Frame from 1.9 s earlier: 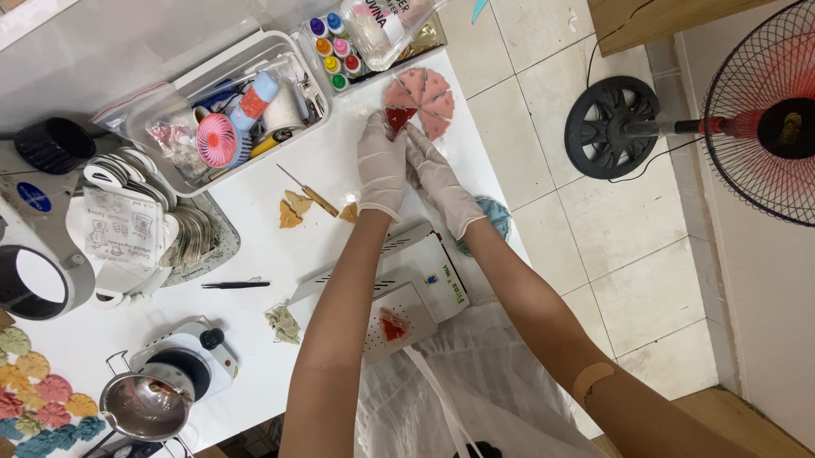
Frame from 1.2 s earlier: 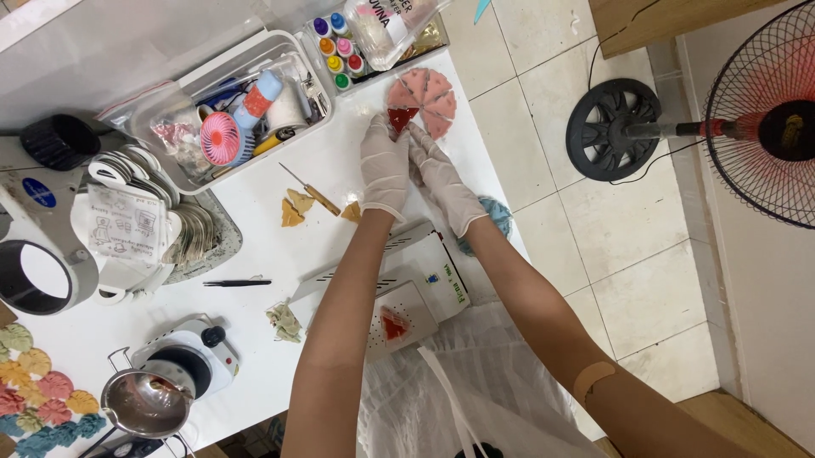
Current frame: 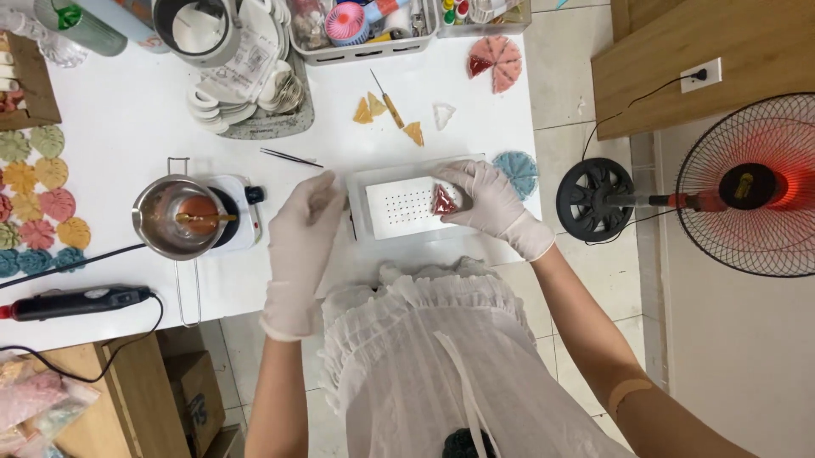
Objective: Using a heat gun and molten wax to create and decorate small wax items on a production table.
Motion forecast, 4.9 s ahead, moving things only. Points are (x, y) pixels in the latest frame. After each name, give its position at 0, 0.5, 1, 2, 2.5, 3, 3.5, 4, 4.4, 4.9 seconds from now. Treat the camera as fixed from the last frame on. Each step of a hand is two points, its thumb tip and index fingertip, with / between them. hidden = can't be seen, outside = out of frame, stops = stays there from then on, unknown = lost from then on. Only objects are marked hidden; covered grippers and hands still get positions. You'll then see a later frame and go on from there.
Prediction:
steel melting pot with wire handle: (178, 218) (178, 218) (177, 232) (187, 240) (160, 236) (150, 247) (173, 255) (184, 257) (157, 267) (178, 270)
gold stirring spoon: (210, 218) (210, 218) (210, 218) (237, 221) (217, 194) (226, 197) (235, 223) (223, 211) (194, 211) (162, 235)
clear triangular mold with red wax: (443, 200) (422, 205) (385, 223) stops
left hand: (339, 199)/(331, 175) (142, 298)/(118, 297) (180, 285)/(240, 276) (223, 288)/(259, 305) (214, 289)/(251, 296) (209, 300)/(244, 312) (212, 297)/(246, 314) (220, 301)/(247, 319) (198, 307)/(228, 335) (202, 304)/(222, 336)
right hand: (447, 221)/(437, 172) (428, 222)/(418, 181) (388, 232)/(399, 188) (238, 222)/(230, 218) (222, 162)/(235, 176) (231, 169)/(235, 185) (243, 190)/(249, 206) (221, 181)/(232, 195) (184, 186)/(202, 196) (140, 224)/(154, 219)

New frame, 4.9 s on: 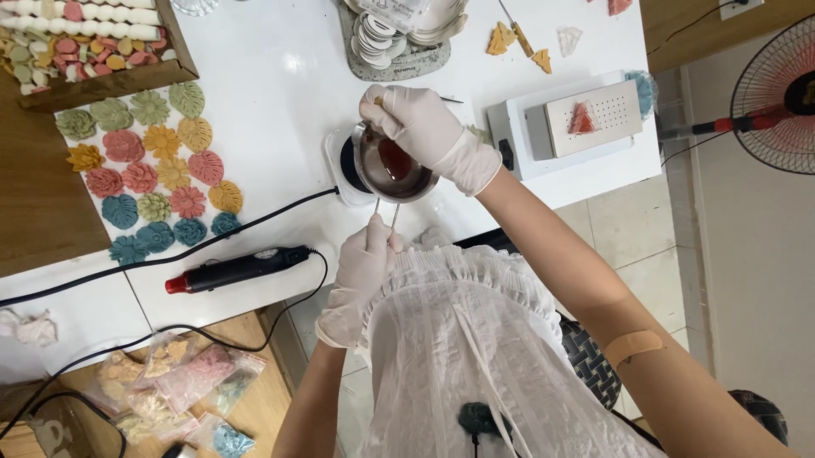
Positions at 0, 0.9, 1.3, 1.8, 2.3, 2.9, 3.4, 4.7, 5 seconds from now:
steel melting pot with wire handle: (396, 162) (401, 120) (414, 136) (413, 146) (406, 127) (396, 124) (370, 113) (378, 124) (385, 123)
gold stirring spoon: (381, 125) (442, 108) (444, 98) (418, 109) (447, 116) (427, 157) (383, 163) (406, 116) (415, 129)
left hand: (378, 218)/(394, 252) (369, 194)/(388, 229) (385, 203)/(404, 238) (376, 207)/(390, 246) (368, 199)/(387, 234) (382, 199)/(402, 219) (373, 189)/(395, 206) stops
right hand: (366, 110)/(373, 108) (471, 98)/(461, 108) (471, 70)/(462, 85) (413, 98)/(414, 100) (465, 129)/(454, 129) (444, 158)/(443, 164) (395, 155)/(396, 161) (420, 108)/(416, 109) (432, 121)/(426, 120)

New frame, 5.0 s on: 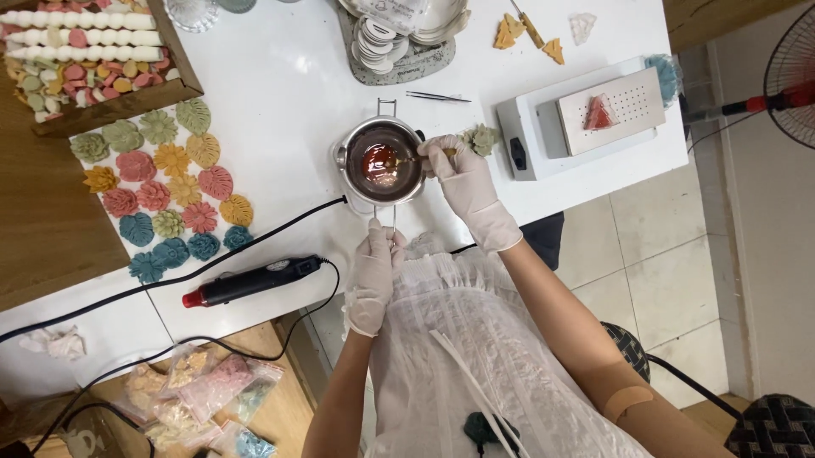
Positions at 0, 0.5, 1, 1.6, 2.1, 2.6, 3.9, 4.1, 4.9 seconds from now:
gold stirring spoon: (415, 158) (409, 149) (423, 139) stops
black heat gun with red nozzle: (252, 281) (252, 281) (261, 296) (431, 233) (424, 200) stops
left hand: (374, 222)/(402, 245) (320, 269)/(317, 267) (257, 286)/(243, 312) (364, 228)/(344, 230) (396, 238)/(363, 208) (406, 240)/(365, 209) (402, 239)/(371, 210) stops
right hand: (431, 152)/(425, 151) (431, 141)/(428, 137) (377, 256)/(358, 212) (469, 296)/(422, 249) (453, 212)/(431, 233) (437, 213)/(423, 196) stops

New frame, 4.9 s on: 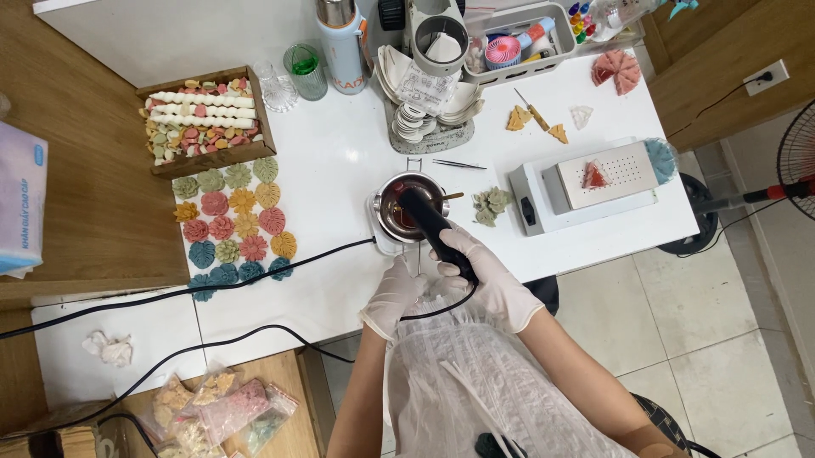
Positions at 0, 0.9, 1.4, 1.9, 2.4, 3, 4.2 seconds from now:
left hand: (423, 278)/(400, 259) (423, 280)/(399, 261) (423, 279)/(400, 260) (425, 281)/(400, 261) (424, 282)/(400, 262) (424, 281)/(399, 262) (369, 273)/(355, 254)

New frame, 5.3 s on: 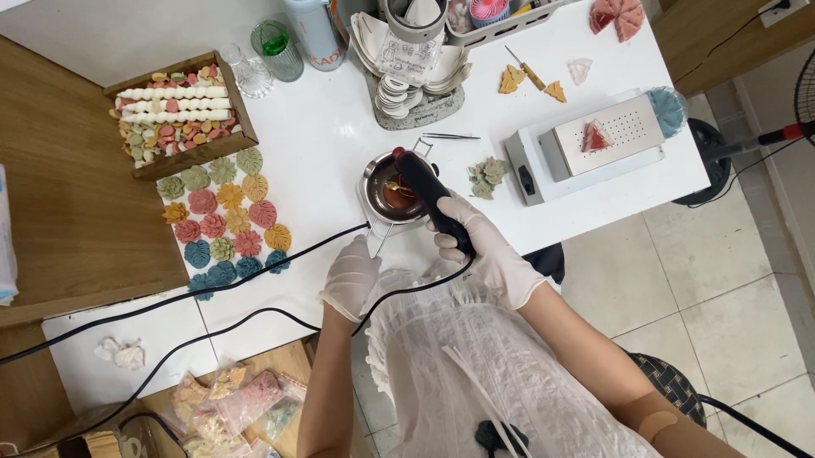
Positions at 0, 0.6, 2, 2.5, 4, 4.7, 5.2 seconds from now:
black heat gun with red nozzle: (434, 201) (414, 212) (419, 216) (423, 212) (423, 228) (429, 215) (427, 216)
left hand: (379, 258)/(363, 246) (378, 259)/(363, 245) (355, 245)/(345, 228) (355, 243)/(346, 228) (354, 239)/(344, 219) (352, 236)/(344, 217) (344, 229)/(342, 209)
right hand: (442, 202)/(436, 205) (420, 213)/(417, 214) (427, 217)/(420, 216) (432, 210)/(428, 212) (433, 231)/(428, 233) (438, 215)/(431, 220) (438, 210)/(434, 219)

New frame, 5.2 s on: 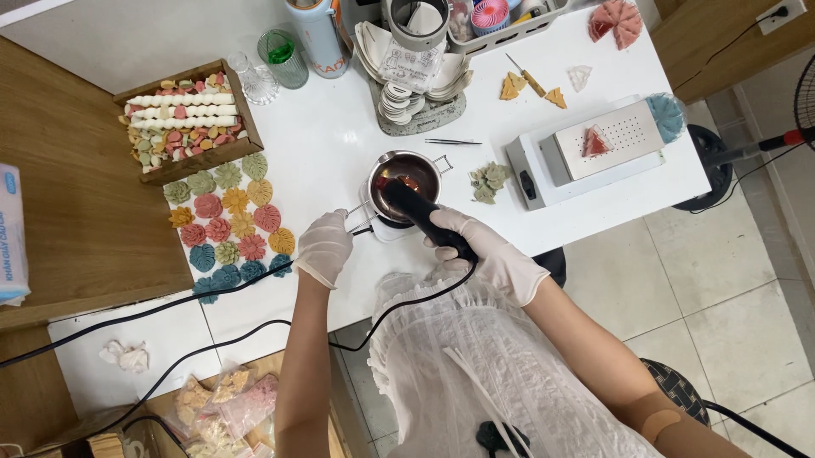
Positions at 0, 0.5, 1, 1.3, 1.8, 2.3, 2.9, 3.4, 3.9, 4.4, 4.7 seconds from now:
black heat gun with red nozzle: (427, 219) (429, 214) (423, 212) (436, 205) (439, 213) (436, 215) (433, 221) (437, 216) (442, 221) stops
left hand: (345, 232)/(343, 213) (342, 226)/(340, 204) (326, 217)/(339, 195) (328, 207)/(341, 188) (331, 178)/(346, 163) (343, 161)/(357, 154) (350, 159)/(361, 149) (351, 157)/(365, 149) (354, 152)/(368, 151) stops
right hand: (438, 213)/(434, 222) (441, 207)/(433, 212) (433, 206)/(428, 217) (446, 198)/(441, 208) (455, 205)/(448, 211) (452, 211)/(446, 221) (446, 218)/(439, 223) (448, 211)/(442, 217) (450, 224)/(432, 211) (452, 227)/(440, 214) (451, 234)/(438, 211)

